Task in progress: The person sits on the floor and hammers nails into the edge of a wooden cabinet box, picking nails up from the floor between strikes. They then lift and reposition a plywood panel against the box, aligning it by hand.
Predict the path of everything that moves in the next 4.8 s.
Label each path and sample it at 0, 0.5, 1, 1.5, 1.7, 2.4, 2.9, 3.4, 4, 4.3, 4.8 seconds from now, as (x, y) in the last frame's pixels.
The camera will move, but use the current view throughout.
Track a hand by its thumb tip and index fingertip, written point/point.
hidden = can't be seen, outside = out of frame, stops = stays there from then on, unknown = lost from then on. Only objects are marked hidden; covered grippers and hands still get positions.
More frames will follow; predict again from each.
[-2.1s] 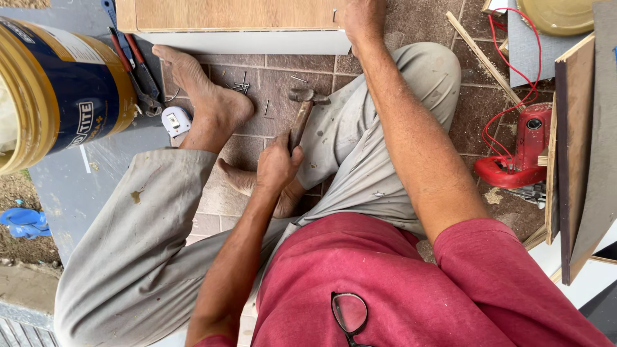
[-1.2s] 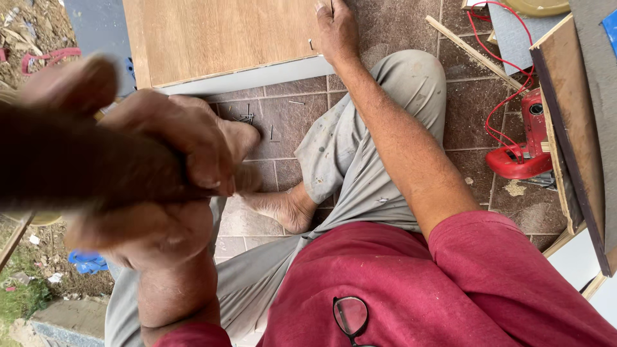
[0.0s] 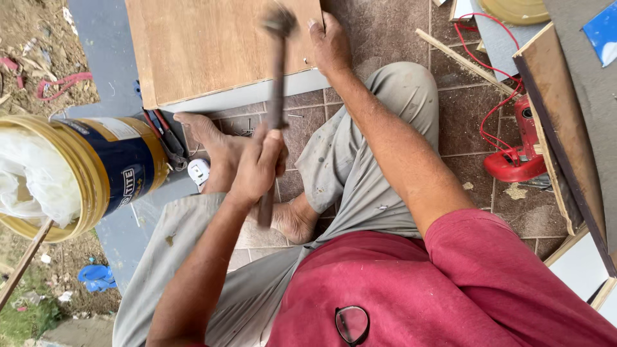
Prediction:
hammer with wooden handle: (275, 111) (278, 129) (266, 122) (248, 112) (223, 85) (286, 186) (287, 188) (289, 186) stops
left hand: (267, 126)/(278, 124) (278, 135)/(289, 144) (267, 129)/(279, 137) (252, 122)/(266, 129) (236, 116)/(252, 111) (290, 195)/(272, 188) (291, 194)/(273, 190) (295, 191)/(276, 185) (301, 188)/(283, 180) (303, 187)/(285, 179) (306, 188)/(288, 181)
right hand: (310, 16)/(311, 12) (310, 17)/(310, 15) (308, 18)/(307, 14) (307, 15)/(309, 8) (308, 11)/(306, 9) (335, 7)/(333, 6) (317, 71)/(315, 35) (322, 49)/(322, 18) (331, 58)/(325, 23) (318, 61)/(329, 7) (329, 60)/(324, 22)

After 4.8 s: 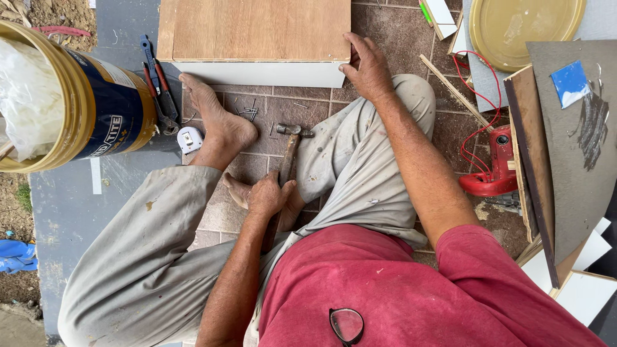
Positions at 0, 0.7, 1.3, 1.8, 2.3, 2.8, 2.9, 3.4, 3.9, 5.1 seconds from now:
small steel nail: hidden hidden hidden hidden (300, 123) (308, 145) (309, 146) (339, 92) (286, 55) (282, 48)
left hand: (294, 184)/(276, 175) (259, 122)/(253, 114) (257, 119)/(260, 117) (277, 112)/(269, 112) (299, 128)/(297, 119) (306, 148)/(299, 143) (308, 150)/(301, 145) (299, 191)/(282, 165) (299, 192)/(282, 166) (288, 193)/(267, 167)
right hand: (341, 69)/(346, 33) (440, 51)/(460, 32) (434, 147)/(444, 120) (440, 138)/(458, 115) (395, 116)/(395, 98) (316, 150)/(310, 140) (320, 153)/(311, 141) (339, 98)/(338, 90) (285, 52)/(286, 49) (281, 52)/(279, 42)

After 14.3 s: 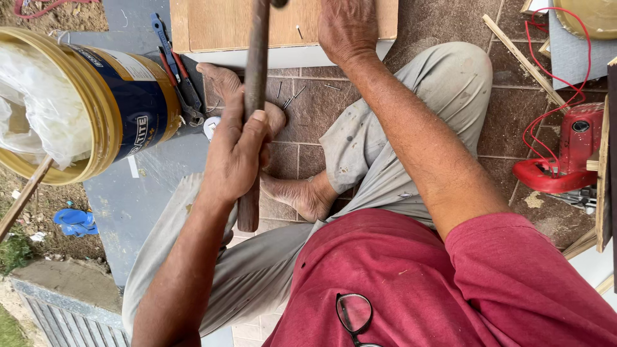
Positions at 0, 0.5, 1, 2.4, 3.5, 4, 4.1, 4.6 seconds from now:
hammer with wooden handle: (255, 96) (258, 87) (145, 82) (135, 74) (243, 88) (258, 88) (245, 76) (294, 135)
left hand: (259, 114)/(263, 90) (262, 118)/(264, 91) (197, 149)/(183, 96) (232, 118)/(242, 105) (256, 143)/(238, 111) (261, 118)/(253, 106) (256, 125)/(256, 118) (286, 157)/(274, 138)
right hand: (331, 11)/outside (332, 6)/outside (308, 27)/outside (313, 49)/outside (313, 48)/outside (308, 50)/outside (307, 56)/outside outside

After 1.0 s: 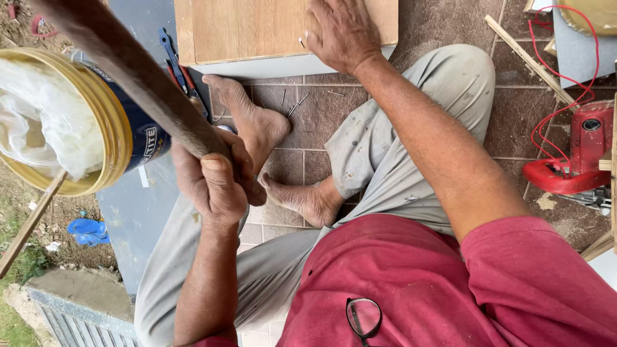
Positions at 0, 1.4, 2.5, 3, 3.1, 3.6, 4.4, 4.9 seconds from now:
hammer with wooden handle: (154, 96) (145, 89) (248, 98) (262, 97) (249, 85) (298, 141) (299, 113) (301, 105)
left hand: (204, 159)/(190, 108) (237, 127)/(247, 114) (262, 151)/(243, 120) (266, 126)/(259, 115) (262, 133)/(261, 126) (292, 163)/(279, 145) (306, 132)/(278, 120) (301, 118)/(276, 107)
right hand: (310, 36)/(314, 2) (316, 57)/(310, 9) (316, 56)/(306, 7) (311, 58)/(302, 1) (311, 64)/(302, 8) outside outside/(351, 5) outside/(350, 8)

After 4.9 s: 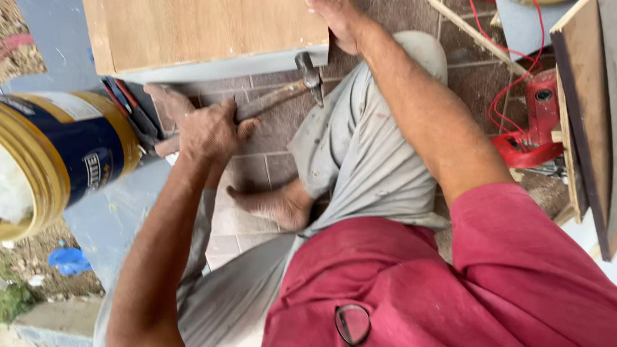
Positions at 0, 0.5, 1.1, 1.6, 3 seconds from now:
hammer with wooden handle: (253, 109) (275, 160) (272, 144) hidden (284, 160)
left hand: (252, 123)/(226, 115) (278, 168)/(250, 152) (270, 158)/(248, 150) unknown
right hand: outside/(289, 1) outside outside (286, 56)/outside (303, 95)/(300, 85)

